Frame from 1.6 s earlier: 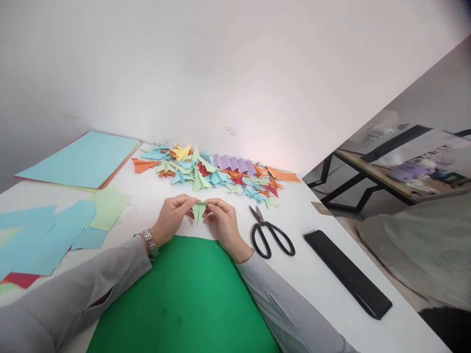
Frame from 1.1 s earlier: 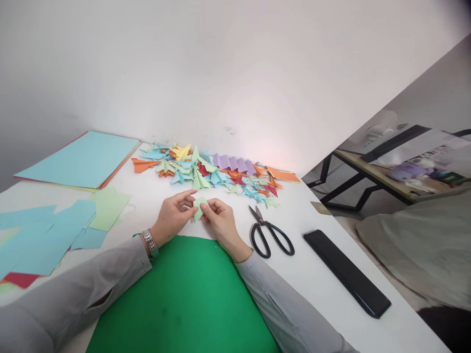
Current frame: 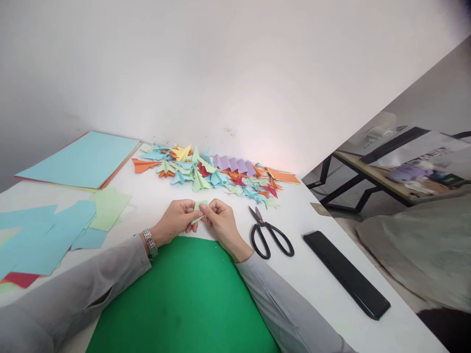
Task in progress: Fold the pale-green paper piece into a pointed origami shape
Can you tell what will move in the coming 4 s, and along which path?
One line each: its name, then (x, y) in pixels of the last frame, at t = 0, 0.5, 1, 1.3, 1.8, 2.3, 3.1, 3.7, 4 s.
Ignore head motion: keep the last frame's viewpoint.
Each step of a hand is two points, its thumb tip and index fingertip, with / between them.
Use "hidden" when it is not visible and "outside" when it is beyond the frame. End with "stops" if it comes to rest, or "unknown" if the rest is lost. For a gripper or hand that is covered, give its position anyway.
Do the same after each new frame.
left hand: (209, 211)/(200, 219) (209, 210)/(198, 217) (202, 200)/(188, 210) (201, 199)/(190, 209) (202, 198)/(190, 211) (201, 200)/(190, 214) (193, 197)/(186, 213) (207, 210)/(191, 221) (207, 214)/(195, 225)
right hand: (201, 204)/(208, 213) (204, 201)/(206, 211) (191, 212)/(196, 221) (196, 208)/(194, 216) (198, 206)/(197, 217) (198, 204)/(198, 217) (195, 210)/(193, 221) (202, 200)/(207, 221) (204, 200)/(208, 218)

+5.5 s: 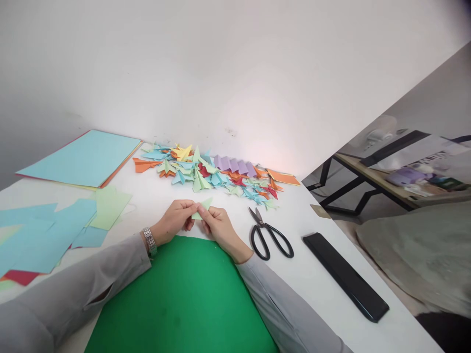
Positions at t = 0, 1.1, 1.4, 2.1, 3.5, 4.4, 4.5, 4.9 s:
pale-green folded paper piece: (202, 209) (210, 216) (207, 220) (200, 214) (202, 199) stops
left hand: (204, 204)/(196, 218) (208, 221)/(198, 229) (206, 219)/(194, 229) (200, 210)/(191, 219) (199, 204)/(200, 192) (198, 198)/(198, 196) stops
right hand: (199, 205)/(206, 228) (196, 211)/(206, 221) (201, 203)/(203, 223) (211, 196)/(205, 228) (208, 198)/(210, 223) (210, 197)/(204, 225) (209, 197)/(204, 225) (205, 200)/(202, 224)

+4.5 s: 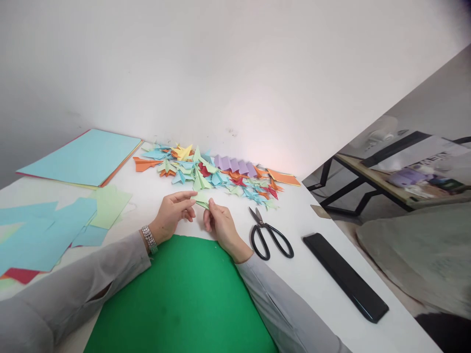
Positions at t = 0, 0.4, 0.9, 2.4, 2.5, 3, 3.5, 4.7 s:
pale-green folded paper piece: (202, 201) (200, 200) (199, 212) (204, 204) (204, 204) (205, 204) (198, 207) (198, 207)
left hand: (198, 200)/(198, 195) (198, 198)/(197, 196) (202, 203)/(195, 197) (202, 210)/(200, 200) (202, 210)/(199, 200) (200, 209)/(199, 200) (198, 196)/(194, 200) (203, 206)/(197, 200)
right hand: (210, 196)/(204, 224) (205, 199)/(203, 223) (201, 202)/(204, 210) (210, 196)/(210, 206) (210, 196)/(210, 206) (210, 196)/(210, 207) (200, 204)/(207, 206) (201, 205)/(204, 204)

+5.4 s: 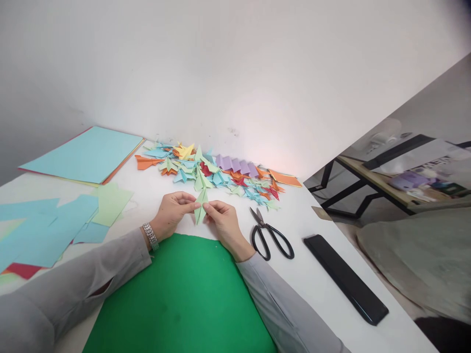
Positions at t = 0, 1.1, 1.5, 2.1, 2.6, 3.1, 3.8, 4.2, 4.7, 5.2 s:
pale-green folded paper piece: (200, 208) (198, 212) (202, 210) (204, 211) (199, 216) (198, 216) (199, 217) (205, 210) (203, 208) (204, 205)
left hand: (205, 207)/(194, 201) (204, 201)/(200, 203) (207, 208)/(200, 200) (207, 212)/(202, 202) (206, 204)/(197, 211) (202, 195)/(201, 205) (201, 195)/(200, 204) (209, 208)/(199, 213) (207, 206)/(199, 211) (207, 210)/(200, 206)
right hand: (202, 204)/(202, 208) (199, 205)/(204, 214) (203, 202)/(209, 214) (202, 203)/(210, 214) (194, 211)/(204, 217) (196, 208)/(201, 217) (198, 209)/(205, 220) (208, 200)/(210, 214) (203, 203)/(207, 213) (204, 201)/(205, 211)

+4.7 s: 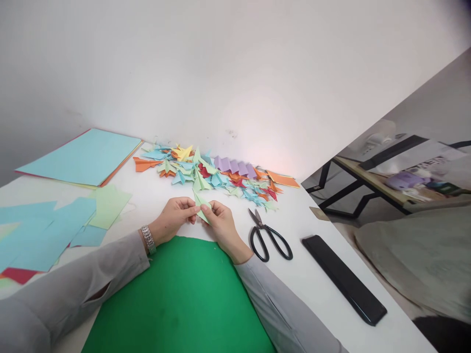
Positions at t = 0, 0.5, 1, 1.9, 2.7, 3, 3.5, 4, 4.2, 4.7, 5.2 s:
pale-green folded paper piece: (202, 210) (203, 207) (199, 212) (203, 207) (204, 206) (202, 206) (201, 213) (200, 219) (200, 220) (199, 217) (202, 210)
left hand: (205, 207)/(197, 213) (205, 211)/(199, 208) (202, 199)/(192, 213) (206, 208)/(197, 215) (206, 211)/(198, 219) (207, 210)/(198, 217) (204, 204)/(195, 214) stops
right hand: (201, 204)/(206, 214) (203, 203)/(203, 213) (197, 208)/(199, 219) (201, 203)/(204, 216) (201, 203)/(205, 215) (203, 202)/(205, 215) (203, 203)/(202, 216) (198, 209)/(197, 219) (200, 208)/(198, 220) (201, 207)/(200, 217) (207, 201)/(206, 213)

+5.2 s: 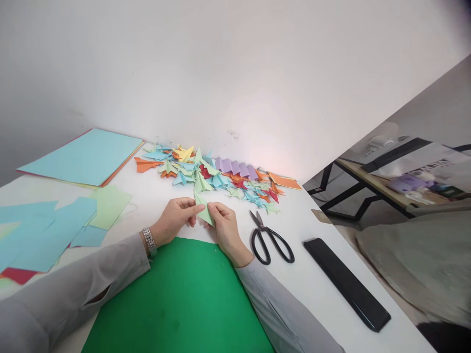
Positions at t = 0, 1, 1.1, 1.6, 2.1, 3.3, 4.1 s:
left hand: (207, 204)/(196, 213) (212, 212)/(199, 222) (212, 212)/(199, 223) (201, 199)/(196, 205) (201, 199)/(198, 202) (204, 206)/(200, 204) (207, 209)/(201, 209)
right hand: (208, 202)/(207, 214) (207, 201)/(209, 216) (209, 200)/(210, 216) (205, 203)/(204, 217) (205, 206)/(203, 206) (197, 213)/(201, 212) (205, 206)/(211, 212)

